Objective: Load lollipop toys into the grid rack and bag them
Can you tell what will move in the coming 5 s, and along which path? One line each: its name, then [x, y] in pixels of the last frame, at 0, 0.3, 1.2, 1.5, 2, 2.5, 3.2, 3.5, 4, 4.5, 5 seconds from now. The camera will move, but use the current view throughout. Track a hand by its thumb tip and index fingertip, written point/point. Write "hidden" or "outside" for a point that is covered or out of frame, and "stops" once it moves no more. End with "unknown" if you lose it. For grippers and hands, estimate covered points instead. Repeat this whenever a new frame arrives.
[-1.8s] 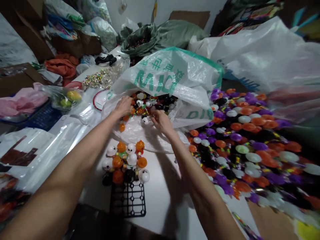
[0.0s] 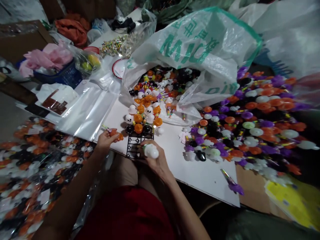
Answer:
black plastic grid rack: [139, 141] [139, 141] [139, 141] [139, 141] [144, 141] [144, 141] [140, 139] [144, 140] [145, 132] [143, 134] [141, 133]
white skull lollipop toy: [151, 151] [133, 141] [134, 116] [134, 116] [134, 116] [134, 116] [134, 116] [134, 116] hidden hidden hidden
orange pumpkin lollipop toy: [117, 137] [123, 146] [134, 141] [137, 140] [142, 135] hidden hidden hidden hidden hidden hidden
white ghost lollipop toy: [160, 131] [160, 131] [160, 131] [160, 131] [160, 131] [160, 131] [157, 142] [140, 137] [144, 124] hidden hidden
left hand: [120, 134]/[117, 130] [126, 148]/[125, 144] unknown
right hand: [141, 152]/[139, 147] [133, 144]/[130, 141] [147, 158]/[139, 152] [149, 145]/[147, 142] [145, 139]/[143, 137] [163, 132]/[159, 132] [145, 140]/[144, 139] [141, 137]/[139, 133] [173, 117]/[168, 116] [158, 134]/[157, 133] [153, 135]/[151, 130]

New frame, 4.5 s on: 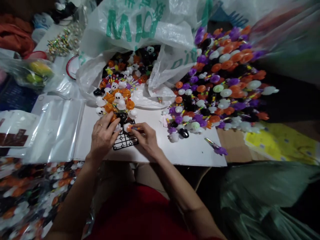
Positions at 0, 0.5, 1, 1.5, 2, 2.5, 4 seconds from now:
white ghost lollipop toy with purple collar: [174, 136] [174, 136] [174, 136] [174, 136] [159, 134] [140, 125] hidden
left hand: [119, 129]/[120, 118] [124, 128]/[124, 123] [121, 129]/[123, 123] [118, 127]/[120, 123] [117, 128]/[119, 123] [116, 127]/[118, 123] [122, 123]/[124, 119]
right hand: [134, 129]/[133, 128] [131, 132]/[128, 127] [169, 127]/[164, 124] [169, 120]/[164, 120] [165, 126]/[162, 127] [127, 131]/[129, 130] [139, 82]/[137, 84]

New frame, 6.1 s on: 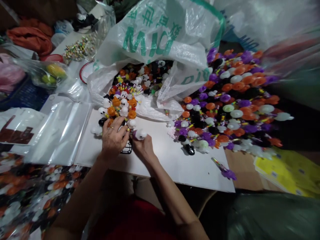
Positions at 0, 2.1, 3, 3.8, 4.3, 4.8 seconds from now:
black plastic grid rack: [123, 137] [129, 145] [129, 145] [130, 146] [128, 147] [130, 145]
white ghost lollipop toy: hidden hidden [83, 146] [116, 146] hidden hidden
black and green witch lollipop toy: hidden hidden [159, 132] [135, 154] [127, 148] [122, 152]
left hand: [128, 132]/[129, 128] [100, 100]/[99, 96] [98, 142]/[98, 142] [118, 150]/[116, 148] [117, 144]/[113, 127] [124, 153]/[125, 142]

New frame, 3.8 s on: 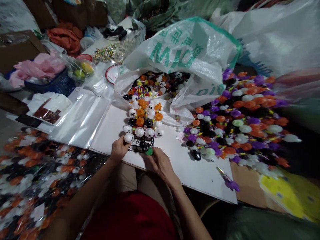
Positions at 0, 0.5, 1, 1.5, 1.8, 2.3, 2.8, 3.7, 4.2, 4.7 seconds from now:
black plastic grid rack: [142, 140] [142, 140] [145, 137] [147, 138] [148, 138] [149, 139] [148, 139] [150, 141] [142, 140] [144, 141]
black and green witch lollipop toy: [146, 147] [142, 143] [144, 142] hidden hidden hidden hidden [162, 148] [130, 121] [130, 121]
white ghost lollipop toy with orange collar: hidden hidden hidden hidden hidden hidden [177, 112] [174, 130] [177, 132] [177, 132]
left hand: [131, 142]/[129, 140] [134, 134]/[133, 119] [139, 144]/[141, 134] [139, 138]/[140, 136] [139, 136]/[141, 134] [141, 136]/[141, 130] [142, 135]/[140, 129] [142, 147]/[141, 145] [121, 121]/[117, 122] [132, 140]/[133, 139]
right hand: [148, 155]/[148, 154] [145, 148]/[143, 144] [139, 148]/[138, 140] [174, 124]/[171, 124] [159, 92]/[156, 90] [160, 102]/[157, 98] [175, 120]/[175, 118] [165, 140]/[164, 137] [156, 138]/[154, 137] [157, 138]/[156, 140]

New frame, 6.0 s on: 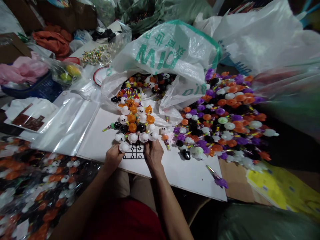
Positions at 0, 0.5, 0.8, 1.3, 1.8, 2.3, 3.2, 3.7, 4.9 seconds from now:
white skull lollipop toy with purple collar: [154, 136] [154, 136] [154, 136] [153, 137] [161, 138] [157, 150] stops
white ghost lollipop toy: [124, 147] [121, 151] [111, 130] [92, 145] stops
left hand: [124, 149]/[122, 150] [123, 148]/[122, 147] [115, 136]/[110, 133] [131, 147]/[130, 144] [130, 148]/[129, 144] [129, 150]/[130, 148] [127, 150]/[130, 149] [127, 150]/[130, 149] [126, 151]/[128, 152]
right hand: [149, 142]/[147, 142] [152, 141]/[150, 139] [147, 141]/[147, 142] [148, 142]/[147, 143] [147, 140]/[148, 141] [138, 140]/[137, 141] [139, 138]/[137, 138] [137, 136]/[139, 140] [131, 141]/[129, 141]

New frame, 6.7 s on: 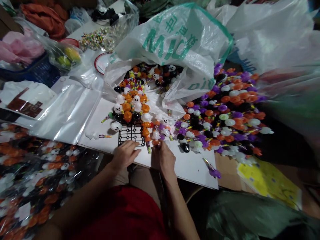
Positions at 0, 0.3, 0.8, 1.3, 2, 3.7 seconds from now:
white ghost lollipop toy: [155, 135] [170, 135] [146, 129] [126, 124] [126, 121] [126, 121]
white ghost lollipop toy: [94, 135] [94, 135] [94, 135] [94, 135] [97, 135] [146, 121]
black and green witch lollipop toy: [111, 115] [111, 115] [111, 115] [111, 115] [111, 115] [95, 135]
orange pumpkin lollipop toy: [146, 134] [147, 134] [111, 142] [111, 140] [147, 127] [135, 120]
left hand: [138, 149]/[140, 145] [144, 152]/[148, 153] [122, 145]/[121, 144] [120, 141]/[119, 140] [106, 133]/[110, 133] [110, 135]/[105, 134]
right hand: [157, 148]/[158, 142] [156, 139]/[157, 137] [132, 131]/[132, 132] [128, 130]/[127, 127] [136, 129]/[137, 131] [152, 127]/[153, 123]

